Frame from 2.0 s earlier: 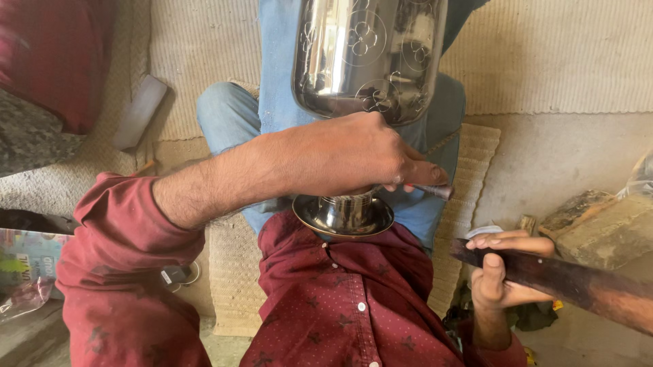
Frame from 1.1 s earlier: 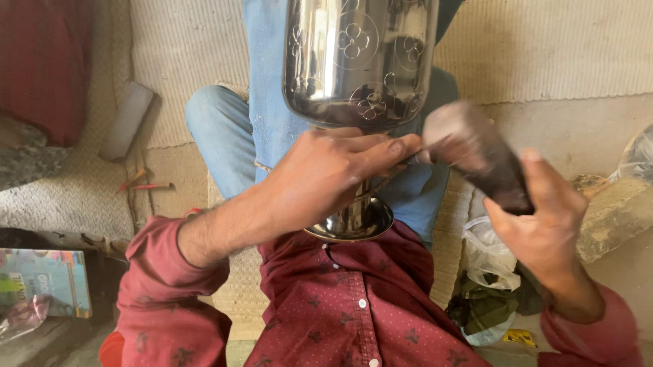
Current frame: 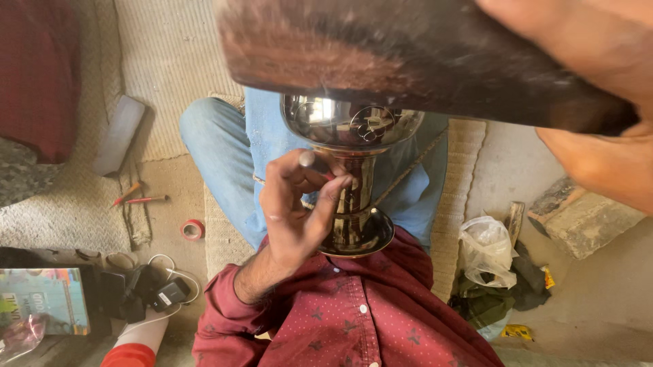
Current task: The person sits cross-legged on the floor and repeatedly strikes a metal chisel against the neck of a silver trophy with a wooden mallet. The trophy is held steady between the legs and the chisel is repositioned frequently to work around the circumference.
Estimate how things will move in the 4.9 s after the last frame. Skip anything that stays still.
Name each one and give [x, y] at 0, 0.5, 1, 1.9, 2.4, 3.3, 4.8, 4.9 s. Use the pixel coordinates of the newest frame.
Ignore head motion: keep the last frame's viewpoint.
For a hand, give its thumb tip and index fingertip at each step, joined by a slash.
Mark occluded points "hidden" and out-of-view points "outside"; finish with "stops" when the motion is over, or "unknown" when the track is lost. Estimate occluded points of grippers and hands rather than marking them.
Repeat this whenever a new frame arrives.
dark wooden mallet: [434, 63] [394, 117] [408, 153] [420, 130] [436, 126] [481, 125] [438, 188] [459, 180]
metal chisel with red band: [319, 168] [314, 190] [310, 194] [331, 183] [352, 182] [352, 178] [360, 189] [339, 182]
left hand: [341, 178]/[313, 156] [344, 200]/[310, 186] [334, 198]/[296, 180] [340, 192]/[325, 172] [353, 193]/[353, 167] [350, 191]/[357, 159] [344, 196]/[370, 181] [345, 193]/[345, 167]
right hand: [524, 97]/[473, 18] [539, 170]/[447, 129] [525, 160]/[436, 138] [510, 155]/[459, 98] [482, 173]/[474, 104] [477, 172]/[481, 150] [439, 215]/[468, 179] [449, 201]/[485, 169]

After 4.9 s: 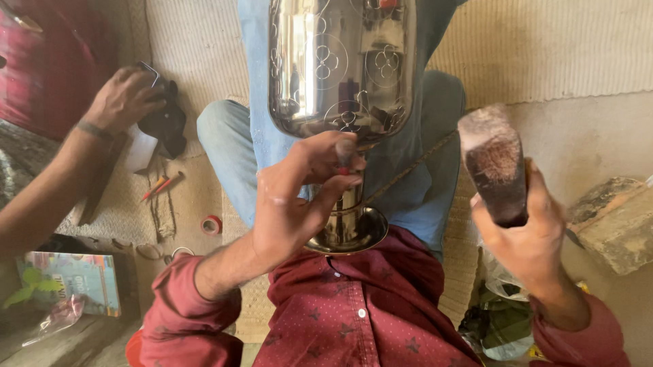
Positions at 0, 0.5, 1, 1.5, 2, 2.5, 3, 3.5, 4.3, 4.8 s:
dark wooden mallet: [496, 168] [543, 100] [470, 124] [597, 107] [518, 132] [474, 193] [552, 253] [525, 228] [485, 218] [528, 198]
metal chisel with red band: [344, 163] [327, 169] [363, 167] [361, 168] [387, 172] [408, 189] [409, 215] [419, 201] [423, 203] [390, 189]
left hand: [353, 177]/[349, 144] [348, 182]/[322, 153] [355, 178]/[363, 148] [361, 179]/[369, 146] [362, 186]/[399, 151] [363, 195]/[435, 170] [379, 209]/[440, 204] [386, 191]/[451, 191] [382, 193]/[438, 183] [364, 197]/[417, 173]
right hand: [482, 194]/[529, 153] [500, 159]/[513, 115] [519, 172]/[519, 100] [530, 165]/[541, 158] [519, 184]/[546, 134] [476, 222]/[506, 193] [471, 231]/[547, 231] [463, 233]/[531, 223] [456, 225]/[496, 211] [461, 226]/[506, 207]

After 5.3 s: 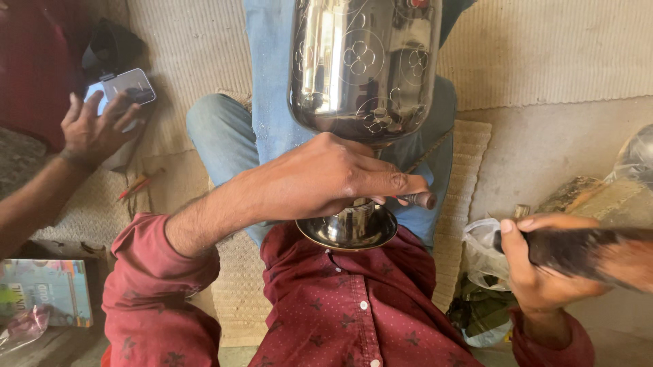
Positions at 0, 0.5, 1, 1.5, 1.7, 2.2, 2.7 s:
dark wooden mallet: [587, 253] [478, 177] [502, 117] [426, 125] [439, 134] [410, 128] [405, 133]
metal chisel with red band: [406, 197] [386, 182] [378, 178] [352, 164] [341, 171] [330, 173] [329, 175]
left hand: [364, 195]/[428, 181] [354, 189]/[396, 172] [360, 185]/[387, 155] [353, 174]/[357, 149] [348, 174]/[338, 143] [340, 180]/[320, 153] [338, 184]/[306, 160]
right hand: [507, 223]/[542, 228] [497, 201]/[535, 172] [504, 173]/[559, 104] [495, 160]/[468, 83] [515, 152]/[426, 104] [515, 135]/[395, 93] [518, 135]/[383, 98]

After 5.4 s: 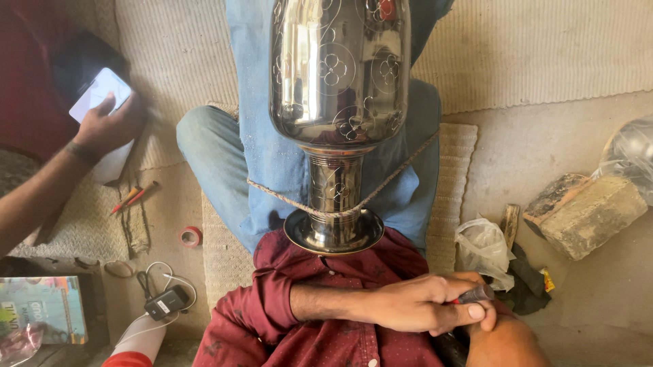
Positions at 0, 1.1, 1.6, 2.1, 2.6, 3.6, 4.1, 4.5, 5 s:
dark wooden mallet: hidden [462, 322] [450, 214] [429, 212] [435, 204] [433, 212] [439, 204] [528, 234] [559, 145]
metal chisel with red band: [464, 298] [41, 91] [272, 182] [267, 187] [280, 194] [281, 189] [278, 188] [268, 144] [369, 83]
left hand: [469, 310]/[473, 324] [44, 54]/[42, 43] [281, 187]/[279, 174] [290, 194]/[268, 173] [298, 200]/[265, 178] [298, 195]/[268, 172] [294, 200]/[266, 169] [296, 161]/[259, 126] [378, 113]/[375, 39]

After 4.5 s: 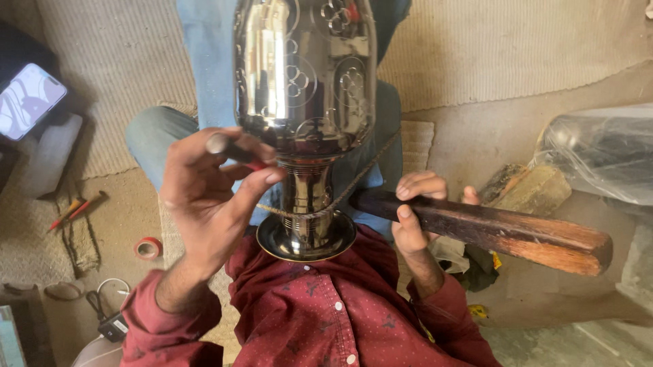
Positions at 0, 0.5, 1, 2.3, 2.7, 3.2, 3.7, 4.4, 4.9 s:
dark wooden mallet: [485, 228] [505, 148] [555, 176] [462, 87] [454, 83] [577, 85] [577, 138] [568, 169] [512, 150]
metal chisel with red band: [243, 157] [349, 101] [385, 123] [319, 125] [341, 128] [371, 132] [383, 138] [388, 153] [391, 154]
left hand: [272, 173]/[233, 140] [357, 129]/[355, 62] [367, 152]/[421, 94] [320, 138]/[312, 99] [308, 145]/[268, 120] [356, 142]/[390, 101] [358, 155]/[426, 110] [339, 157]/[420, 130] [333, 155]/[417, 125]
right hand: [409, 209]/[479, 187] [413, 200]/[443, 166] [458, 197]/[517, 159] [528, 145]/[512, 111] [524, 125]/[534, 92] [541, 150]/[555, 122] [520, 161]/[535, 159] [500, 164]/[557, 143] [500, 162]/[528, 141]

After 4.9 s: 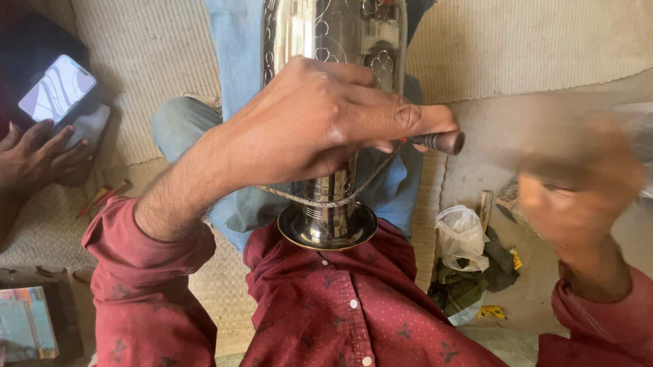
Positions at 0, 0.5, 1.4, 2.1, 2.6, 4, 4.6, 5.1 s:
dark wooden mallet: [546, 143] [503, 109] [420, 123] [440, 97] [439, 78] [485, 182] [504, 235] [476, 228]
metal chisel with red band: [420, 140] [405, 122] hidden hidden hidden [430, 192] [420, 220] [422, 235]
left hand: [357, 141]/[452, 108] [367, 129]/[423, 95] [311, 156]/[249, 143] [321, 152]/[255, 135] [356, 131]/[335, 104] [395, 194]/[442, 185] [393, 212]/[438, 216] [409, 234]/[445, 239]
right hand: [532, 156]/[565, 133] [543, 155]/[602, 100] [557, 160]/[480, 109] [563, 134]/[519, 80] [574, 113]/[557, 56] [492, 193]/[522, 189] [458, 209]/[471, 213] [446, 222]/[472, 221]

